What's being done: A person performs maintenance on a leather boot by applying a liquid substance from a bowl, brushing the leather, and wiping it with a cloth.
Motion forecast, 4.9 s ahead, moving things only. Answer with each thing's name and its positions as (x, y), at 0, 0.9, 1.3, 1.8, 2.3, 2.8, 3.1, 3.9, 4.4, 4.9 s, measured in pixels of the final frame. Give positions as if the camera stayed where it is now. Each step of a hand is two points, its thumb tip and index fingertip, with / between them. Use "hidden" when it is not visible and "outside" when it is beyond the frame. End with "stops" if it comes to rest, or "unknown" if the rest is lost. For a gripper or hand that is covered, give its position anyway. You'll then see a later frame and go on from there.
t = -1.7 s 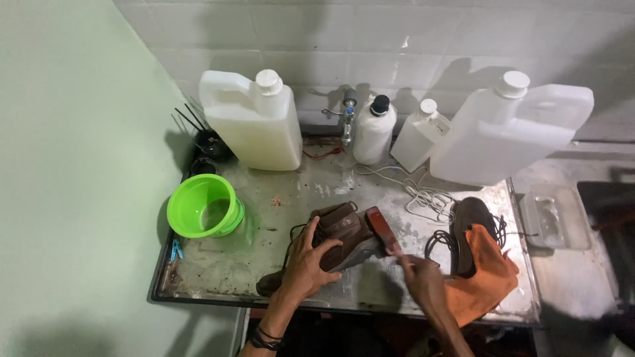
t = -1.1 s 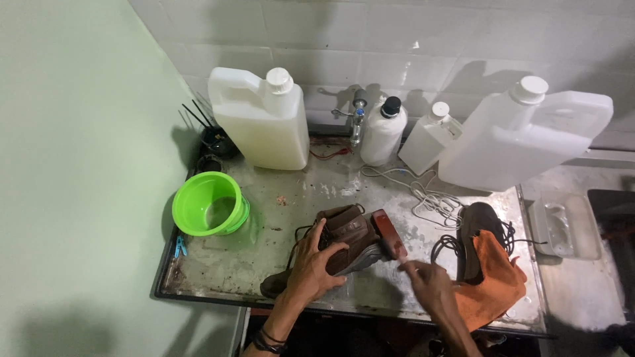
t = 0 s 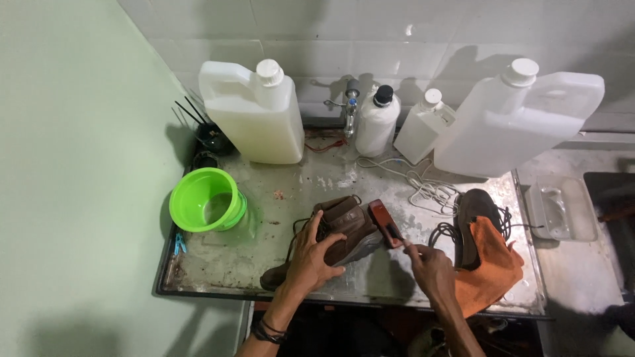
small black brush: (400, 238) (399, 244) (386, 247) (388, 252) (485, 255) (368, 241) (390, 227) (393, 224) (376, 241) (546, 262)
orange cloth: (491, 270) (491, 270) (491, 270) (491, 270) (475, 275) (370, 236) (379, 251) (376, 260) (382, 247) (493, 275)
brown leather boot: (335, 237) (335, 237) (334, 238) (335, 237) (336, 239) (331, 250) (335, 243) (335, 242) (329, 240) (343, 247)
left hand: (343, 270)/(344, 239) (342, 268)/(344, 240) (343, 271)/(345, 241) (344, 270)/(346, 240) (343, 275)/(342, 240) (344, 276)/(343, 250) (345, 276)/(344, 252) (343, 276)/(345, 252) (342, 279)/(341, 254) (342, 287)/(345, 251)
right hand: (406, 243)/(405, 249) (402, 247)/(397, 257) (392, 254)/(388, 265) (394, 256)/(389, 269) (474, 247)/(495, 251) (368, 251)/(371, 242) (383, 240)/(386, 237) (385, 232)/(394, 251) (371, 252)/(374, 237) (542, 261)/(556, 264)

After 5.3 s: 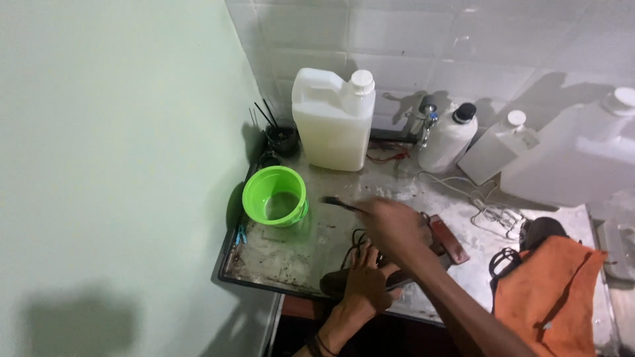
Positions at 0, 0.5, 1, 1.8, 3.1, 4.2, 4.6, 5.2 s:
small black brush: (344, 205) hidden hidden (318, 197) (435, 279) (443, 274) (440, 275) (426, 281)
brown leather boot: (392, 266) (400, 246) (400, 240) (400, 246) (390, 246) stops
left hand: (398, 294)/(402, 265) (386, 305)/(374, 268) (336, 341)/(328, 306) (402, 279)/(391, 252) (393, 262)/(385, 259) stops
right hand: (361, 210)/(354, 207) (277, 199)/(282, 198) (278, 178)/(272, 190) (322, 202)/(312, 193) (441, 295)/(443, 288) (449, 289)/(448, 281) (443, 297)/(446, 288) (438, 306)/(438, 297)

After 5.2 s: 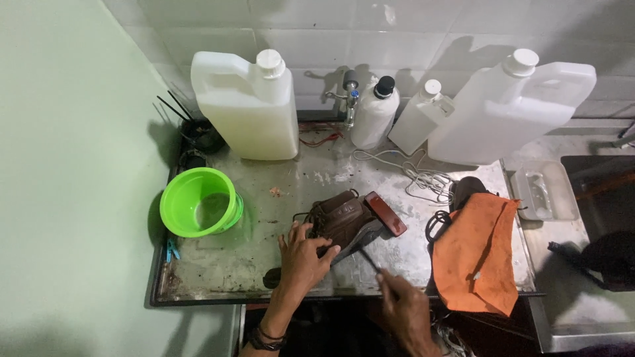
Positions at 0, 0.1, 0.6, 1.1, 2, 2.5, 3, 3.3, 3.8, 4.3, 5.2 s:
small black brush: (369, 261) (384, 255) (368, 263) (363, 262) (386, 240) (365, 259) (373, 251) (380, 247) (389, 247) (395, 241) (377, 251)
right hand: (382, 283)/(382, 273) (388, 274)/(389, 263) (375, 284)/(375, 272) (371, 279)/(371, 271) (393, 246)/(392, 252) (375, 270)/(375, 273) (382, 266)/(381, 263) (384, 264)/(385, 266) (395, 260)/(395, 255) (401, 252)/(400, 250) (382, 258)/(379, 258)

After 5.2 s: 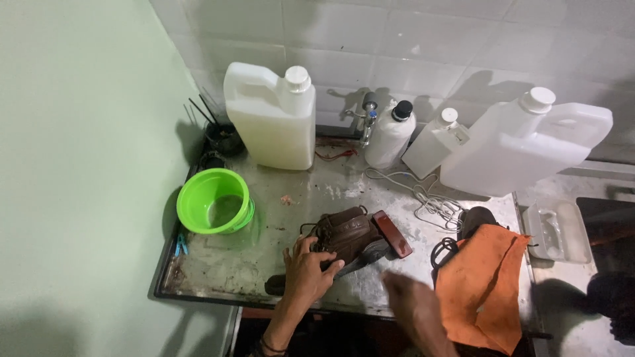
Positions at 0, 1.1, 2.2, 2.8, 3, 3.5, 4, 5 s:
right hand: (385, 277)/(382, 278) (396, 284)/(402, 283) (386, 290)/(388, 285) (390, 272)/(389, 275) (382, 275)/(386, 282) (382, 278)/(387, 285) (384, 273)/(387, 282) (389, 280)/(389, 276)

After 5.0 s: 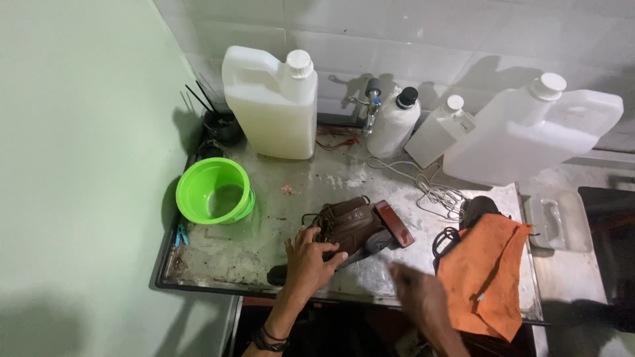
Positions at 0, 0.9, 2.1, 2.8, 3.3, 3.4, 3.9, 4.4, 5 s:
small black brush: (385, 260) (410, 252) (402, 254) (387, 257) (395, 251) (401, 244) (399, 246) (417, 249) (495, 254)
right hand: (392, 269)/(391, 266) (417, 266)/(414, 267) (409, 263)/(408, 259) (394, 265)/(395, 264) (403, 259)/(400, 258) (410, 250)/(410, 250) (409, 252)/(407, 254) (422, 249)/(424, 260) (467, 255)/(487, 274)

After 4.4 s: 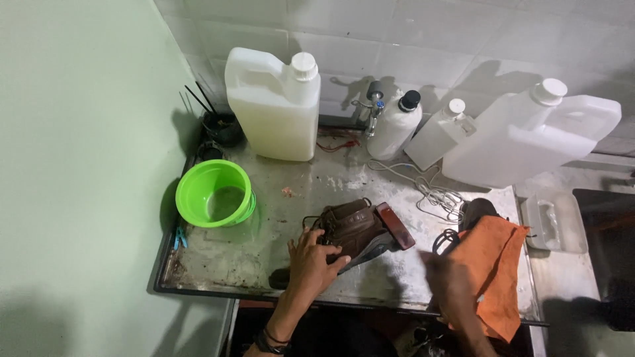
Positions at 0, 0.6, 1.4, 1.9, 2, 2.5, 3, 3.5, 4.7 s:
small black brush: (417, 251) (493, 255) (393, 219) (387, 239) (395, 215) (399, 212) (402, 225) (392, 228) hidden
orange cloth: (490, 276) (477, 271) (374, 271) (373, 257) (377, 260) (381, 256) (377, 262) (383, 265) (487, 276)
left hand: (347, 259)/(339, 252) (346, 259)/(338, 250) (347, 263)/(339, 253) (348, 261)/(340, 253) (349, 261)/(341, 253) (348, 261)/(341, 254) (344, 261)/(339, 252) (344, 259)/(335, 250) (322, 288)/(321, 260)
right hand: (421, 251)/(423, 262) (466, 257)/(485, 276) (387, 234)/(392, 232) (382, 247)/(385, 239) (389, 225)/(396, 238) (394, 226)/(401, 243) (398, 240)/(400, 243) (402, 250)/(406, 250) (222, 201)/(219, 198)

